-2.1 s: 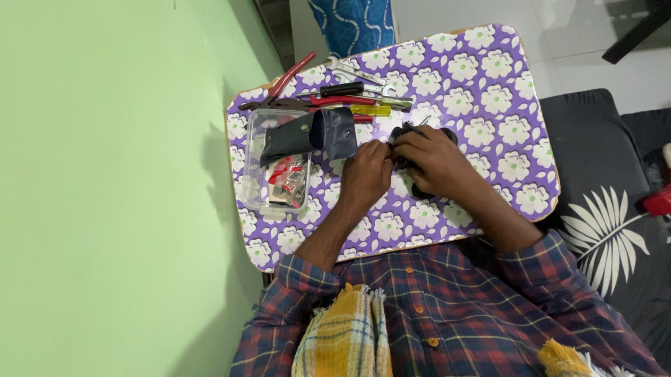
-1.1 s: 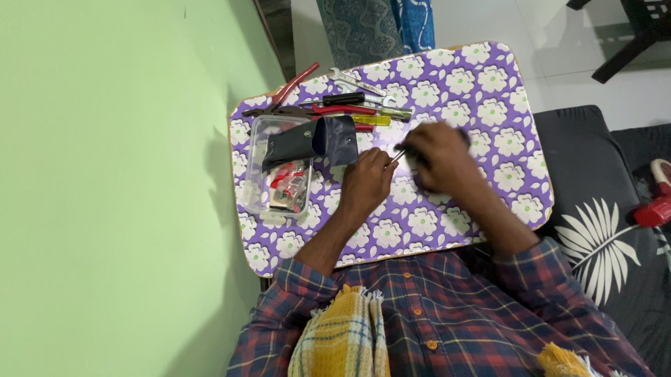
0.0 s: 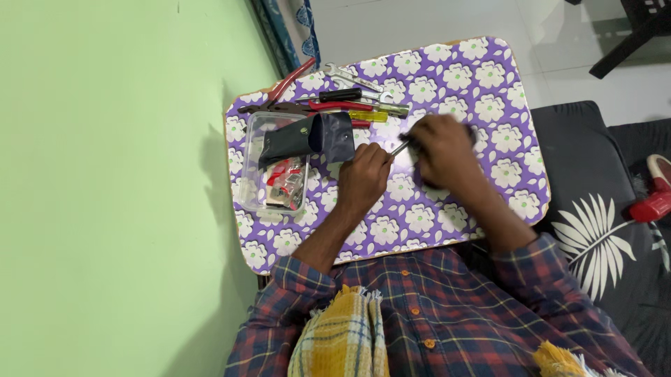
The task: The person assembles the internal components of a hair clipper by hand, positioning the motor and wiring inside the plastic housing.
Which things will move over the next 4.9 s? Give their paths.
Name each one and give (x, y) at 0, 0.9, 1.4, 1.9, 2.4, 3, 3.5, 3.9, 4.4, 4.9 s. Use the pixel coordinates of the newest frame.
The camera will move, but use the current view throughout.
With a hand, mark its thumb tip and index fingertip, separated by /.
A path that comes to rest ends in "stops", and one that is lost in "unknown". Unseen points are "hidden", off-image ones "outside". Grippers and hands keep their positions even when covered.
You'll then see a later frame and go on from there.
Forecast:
crumpled black rag: (436, 149) (423, 159) (432, 151) (437, 146) (422, 162) (439, 145) (433, 150) (446, 136) (415, 155) (404, 170)
slim silver wrench: (397, 151) (397, 151) (396, 151) (398, 148) (399, 149) (400, 150) (396, 151) (403, 136) (403, 131) (410, 130)
right hand: (424, 150)/(409, 133) (409, 165)/(397, 148) (414, 148)/(404, 135) (422, 145)/(412, 130) (405, 163)/(393, 149) (422, 146)/(412, 131) (416, 149)/(408, 137) (435, 124)/(439, 107) (414, 130)/(411, 124) (399, 143)/(394, 140)

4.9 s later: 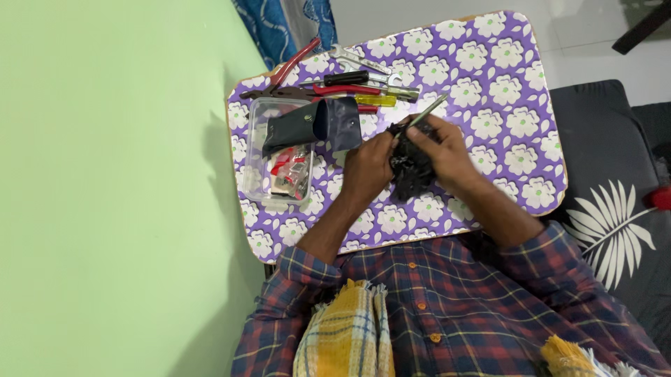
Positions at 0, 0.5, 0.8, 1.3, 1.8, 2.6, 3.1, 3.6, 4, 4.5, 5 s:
crumpled black rag: (413, 159) (429, 157) (442, 141) (472, 127) (438, 137) (439, 142) (423, 151) (433, 138) (435, 142) (444, 131) (447, 136)
slim silver wrench: (419, 117) (425, 121) (404, 139) (419, 130) (404, 134) (403, 141) (400, 139) (398, 137) (396, 139) (404, 135) (403, 136)
left hand: (394, 141)/(390, 144) (404, 146)/(396, 147) (408, 149)/(400, 124) (402, 146)/(401, 135) (394, 149)/(395, 129) (398, 146)/(389, 151) (393, 147)/(386, 147) (395, 146)/(385, 147) (395, 144)/(390, 139) (397, 147)/(389, 147) (396, 147)/(393, 141)
right hand: (408, 131)/(402, 127) (419, 133)/(414, 122) (423, 136)/(415, 121) (453, 105)/(453, 93) (423, 146)/(425, 112) (416, 148)/(410, 128) (412, 155)/(395, 136) (428, 136)/(413, 118) (426, 142)/(412, 122) (438, 132)/(428, 102) (441, 137)/(430, 114)

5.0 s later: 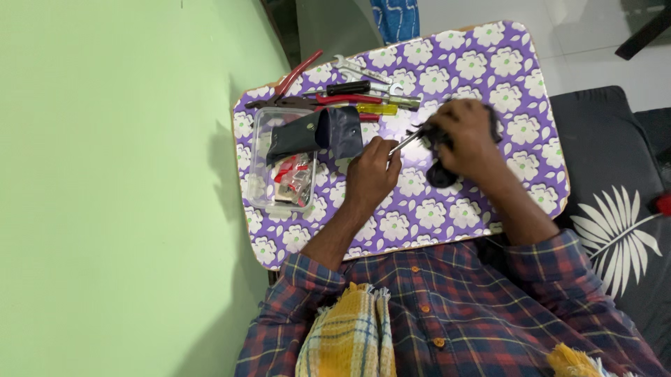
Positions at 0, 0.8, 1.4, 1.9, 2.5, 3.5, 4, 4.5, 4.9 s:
crumpled black rag: (449, 142) (436, 148) (439, 147) (442, 143) (434, 160) (451, 143) (447, 148) (439, 155) (445, 149)
right hand: (443, 143)/(431, 120) (416, 147)/(412, 127) (412, 149)/(410, 123) (422, 141)/(425, 117) (406, 165)/(402, 148) (428, 135)/(421, 122) (423, 141)/(416, 126) (413, 154)/(401, 132) (424, 148)/(411, 119)

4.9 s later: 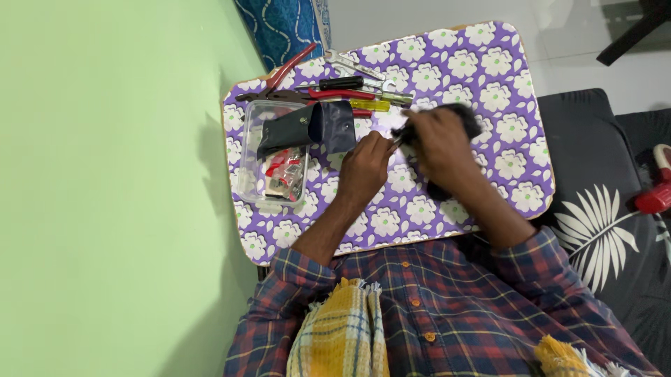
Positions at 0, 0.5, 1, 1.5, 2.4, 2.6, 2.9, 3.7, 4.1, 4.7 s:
crumpled black rag: (438, 145) (429, 151) (437, 145) (448, 140) (419, 155) (437, 140) (429, 151) (437, 141) stops
left hand: (394, 148)/(387, 148) (391, 150)/(387, 147) (392, 150)/(386, 150) (392, 150)/(386, 151) (389, 151)/(385, 143) (393, 150)/(392, 141) (393, 151)/(392, 143) (398, 153)/(395, 138) (392, 155)/(386, 154) (384, 152)/(384, 144)
right hand: (417, 143)/(405, 114) (405, 154)/(396, 129) (418, 134)/(409, 124) (426, 127)/(419, 114) (404, 154)/(394, 132) (426, 133)/(420, 111) (418, 147)/(404, 132) (416, 140)/(414, 125) stops

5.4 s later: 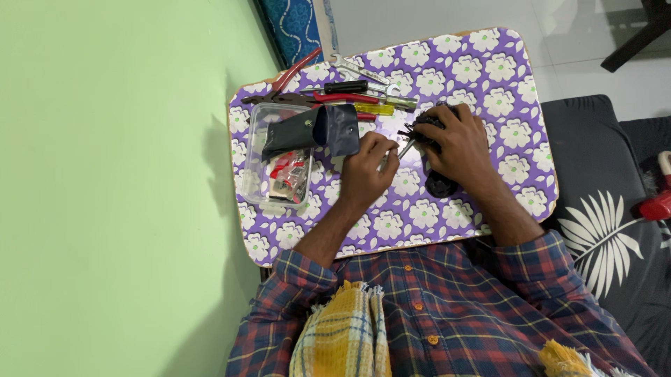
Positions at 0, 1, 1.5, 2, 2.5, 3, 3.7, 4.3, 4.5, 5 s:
crumpled black rag: (441, 147) (435, 154) (426, 158) (439, 147) (448, 142) (449, 151) (452, 145) (434, 155) (448, 146) (452, 129)
slim silver wrench: (404, 151) (399, 150) (393, 153) (405, 144) (406, 137) (400, 146) (406, 140) (397, 144) (402, 142) (398, 130)
left hand: (395, 151)/(393, 146) (402, 155)/(391, 158) (400, 154)/(389, 158) (400, 152)/(389, 160) (395, 149)/(391, 150) (398, 151)/(390, 156) (397, 152)/(391, 157) (394, 151)/(393, 145) (397, 150)/(393, 148) (384, 141)/(381, 145)
right hand: (419, 147)/(419, 130) (423, 149)/(414, 127) (415, 160)/(404, 132) (427, 145)/(419, 125) (429, 132)/(426, 105) (418, 148)/(412, 130) (429, 130)/(424, 118) (416, 144)/(410, 133) (428, 132)/(421, 122) (412, 137)/(407, 121)

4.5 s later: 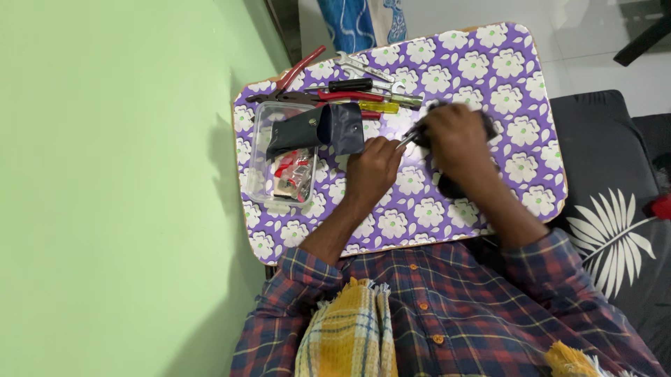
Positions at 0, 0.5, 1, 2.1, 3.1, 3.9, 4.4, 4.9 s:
crumpled black rag: (453, 147) (460, 129) stops
slim silver wrench: (407, 140) (403, 128) (416, 68) hidden (375, 73) stops
dark snap-button tool pouch: (313, 129) (313, 129) (313, 129) (305, 128) stops
left hand: (402, 149)/(398, 147) (388, 141)/(385, 144) (420, 152)/(403, 164) (309, 157)/(291, 106) (308, 156)/(291, 103) (302, 149)/(284, 127) (301, 153)/(284, 132) (301, 156)/(287, 134)
right hand: (434, 131)/(426, 121) (417, 136)/(412, 120) (432, 73)/(434, 75) (327, 121)/(328, 114) (310, 133)/(313, 128) (321, 120)/(315, 115) (324, 133)/(320, 125) (317, 135)/(311, 123)

